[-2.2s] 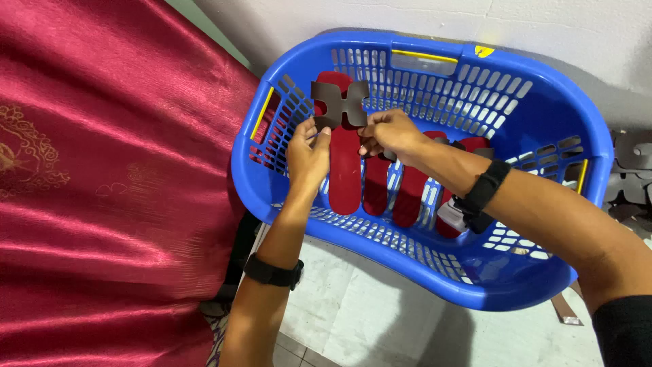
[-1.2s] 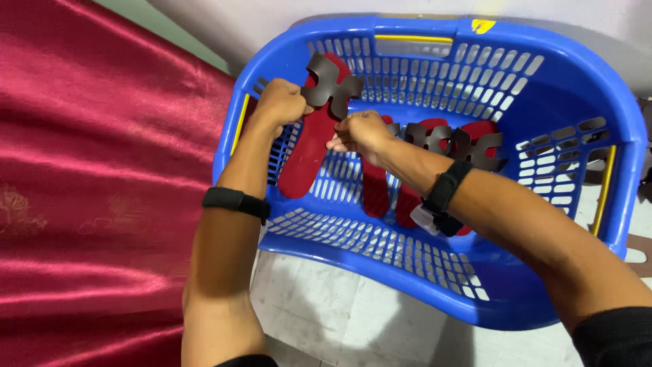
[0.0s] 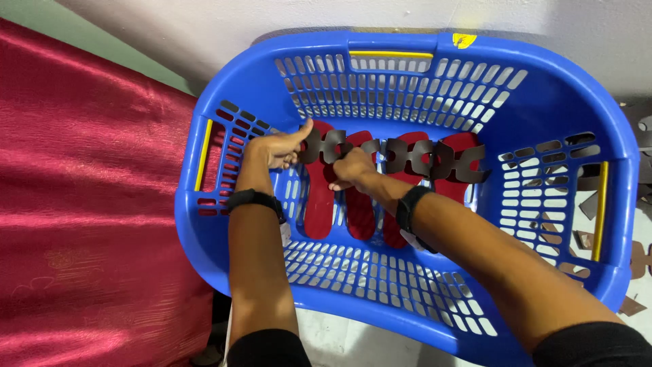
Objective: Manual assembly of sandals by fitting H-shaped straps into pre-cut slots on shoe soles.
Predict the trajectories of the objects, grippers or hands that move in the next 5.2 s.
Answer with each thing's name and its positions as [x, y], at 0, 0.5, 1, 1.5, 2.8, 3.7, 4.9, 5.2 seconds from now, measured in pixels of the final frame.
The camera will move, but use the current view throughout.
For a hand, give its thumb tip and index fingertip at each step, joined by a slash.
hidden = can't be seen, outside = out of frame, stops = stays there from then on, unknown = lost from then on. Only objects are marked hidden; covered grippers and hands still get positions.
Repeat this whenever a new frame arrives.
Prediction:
left hand: [312, 120]/[298, 147] [307, 127]/[298, 167] [305, 124]/[300, 157] [303, 122]/[300, 152] [299, 169]/[294, 170] [308, 176]/[291, 166] [294, 172]/[292, 173] [299, 163]/[294, 170]
right hand: [341, 165]/[339, 160] [334, 175]/[339, 181] [336, 179]/[338, 183] [334, 183]/[336, 188] [336, 192]/[337, 193] [326, 206]/[326, 202] [324, 207]/[317, 194] [325, 208]/[316, 192]

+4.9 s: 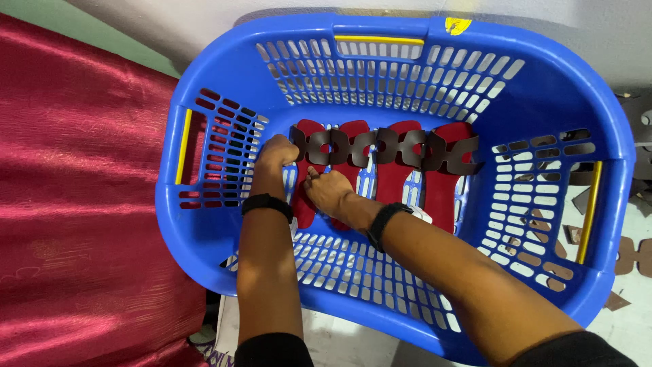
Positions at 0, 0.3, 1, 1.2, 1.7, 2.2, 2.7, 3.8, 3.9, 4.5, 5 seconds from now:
red sandal with dark brown strap: [308, 170] [307, 171] [309, 170] [307, 171] [308, 165] [301, 170] [292, 175] stops
left hand: [287, 156]/[286, 156] [292, 146]/[288, 154] [294, 149]/[275, 137] [293, 150]/[274, 140] [292, 137]/[279, 134] [265, 85]/[273, 82] [209, 90]/[224, 88] outside outside outside outside
right hand: [316, 192]/[310, 178] [317, 193]/[309, 177] [319, 194]/[309, 176] [320, 196]/[309, 177] [319, 188]/[312, 173] [314, 192]/[308, 177] [317, 189]/[314, 179] outside outside outside outside

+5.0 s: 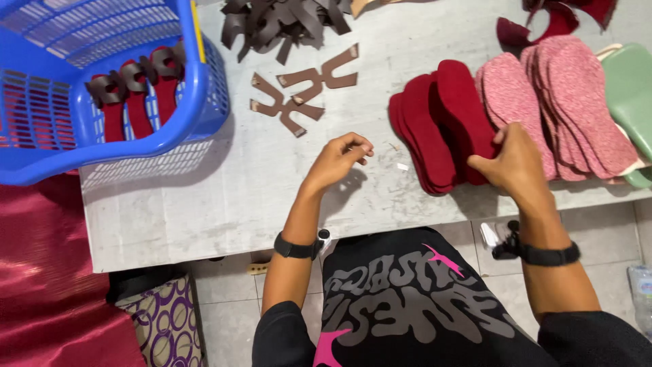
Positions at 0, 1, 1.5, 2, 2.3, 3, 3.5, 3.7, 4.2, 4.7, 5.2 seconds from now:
red sole: [469, 120] [284, 165] [272, 161] [262, 148] [267, 145] [294, 138] [320, 180] [323, 194] [367, 234] [398, 240] [403, 245]
dark brown H-shaped strap: hidden hidden hidden hidden outside [272, 71] [319, 158] [325, 174] [371, 215] [408, 216] [413, 224]
left hand: [366, 147]/[370, 148] [265, 144]/[275, 146] [250, 137]/[261, 136] [241, 127]/[259, 132] [250, 128]/[263, 127] [278, 117]/[284, 109] [309, 163]/[325, 157] [312, 176]/[326, 169] [368, 237]/[374, 218] [397, 244]/[395, 222] [402, 250]/[401, 229]
right hand: [472, 160]/[502, 140] [295, 126]/[299, 120] [276, 7]/[278, 1] [264, 2]/outside outside [294, 66]/[296, 37] [325, 168]/[336, 142] [335, 182]/[347, 163] [376, 221]/[382, 205] [412, 223]/[423, 211] [415, 230]/[429, 221]

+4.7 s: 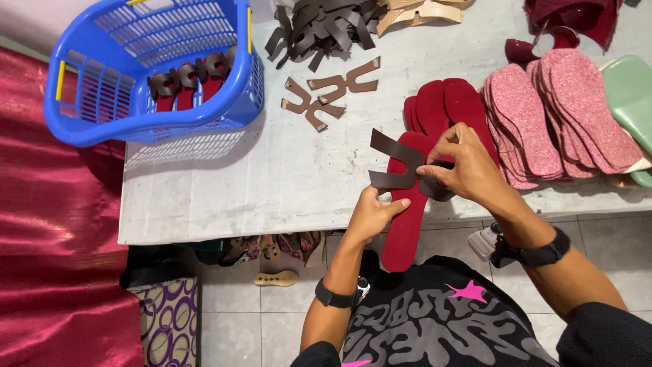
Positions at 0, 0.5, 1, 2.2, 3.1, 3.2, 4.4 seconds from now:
red sole: [407, 202] [413, 210] [418, 200] [418, 198] [379, 189] [361, 178] [321, 123]
dark brown H-shaped strap: [418, 169] [422, 176] [422, 174] [413, 170] [372, 162] [354, 154] [325, 132]
left hand: [407, 201]/[406, 185] [411, 211]/[411, 194] [379, 189]/[358, 157] [400, 172]/[393, 157] [366, 163]/[364, 153] [348, 156]/[347, 149] [311, 121]/[310, 113]
right hand: [421, 175]/[432, 164] [424, 181]/[437, 173] [424, 177]/[438, 171] [419, 173]/[428, 164] [374, 164]/[385, 154] [357, 157]/[366, 147] [347, 110]/[345, 99]

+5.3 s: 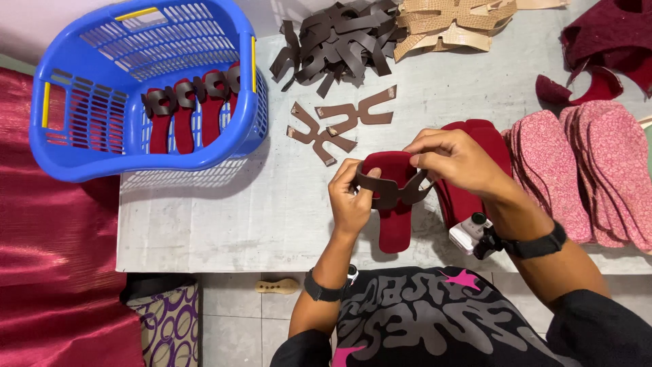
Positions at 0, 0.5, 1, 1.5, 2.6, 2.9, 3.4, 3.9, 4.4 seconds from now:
red sole: [393, 201] [396, 204] [402, 211] [393, 205] [407, 221] [414, 220] [416, 226] [407, 229] [402, 225]
dark brown H-shaped strap: [397, 193] [405, 193] [405, 197] [375, 182] [389, 194] [398, 194] [403, 199] [398, 201] [391, 194]
left hand: [378, 171]/[378, 167] [392, 174]/[389, 166] [396, 177]/[398, 174] [358, 170]/[361, 175] [370, 182]/[374, 180] [376, 183]/[379, 183] [381, 188]/[385, 189] [379, 191]/[382, 192] [371, 185]/[375, 186]
right hand: [415, 160]/[405, 160] [412, 178]/[406, 167] [407, 174]/[407, 161] [421, 194]/[426, 169] [415, 203]/[412, 178] [424, 202]/[421, 177] [425, 206]/[416, 203] [414, 208]/[409, 196] [408, 201]/[403, 197]

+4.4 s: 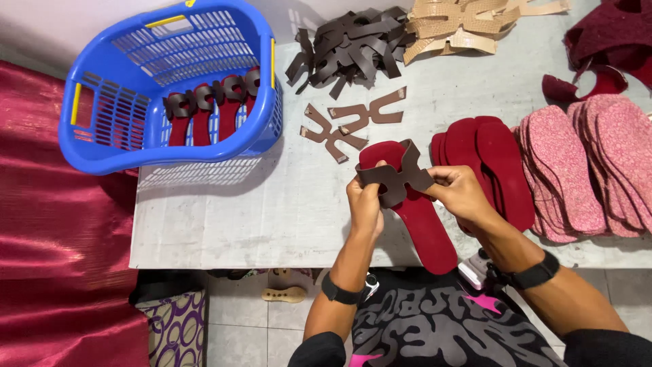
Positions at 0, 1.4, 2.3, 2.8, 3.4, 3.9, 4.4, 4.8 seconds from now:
red sole: [412, 207] [402, 164] [394, 171] [392, 170] [401, 163] [405, 167] [421, 188] [422, 187]
dark brown H-shaped strap: [400, 177] [402, 135] [389, 144] [390, 143] [406, 139] [402, 145] [403, 170] [403, 171]
left hand: [381, 168]/[385, 170] [379, 169]/[368, 150] [378, 158]/[381, 160] [377, 154]/[373, 146] [387, 151]/[387, 145] [366, 157]/[373, 147] [387, 186]/[390, 174] [389, 187]/[392, 176]
right hand: [417, 184]/[412, 181] [415, 148]/[410, 145] [403, 153]/[401, 155] [404, 156]/[404, 156] [414, 152]/[412, 150] [418, 154]/[416, 152] [420, 165]/[416, 164] [422, 167]/[417, 167]

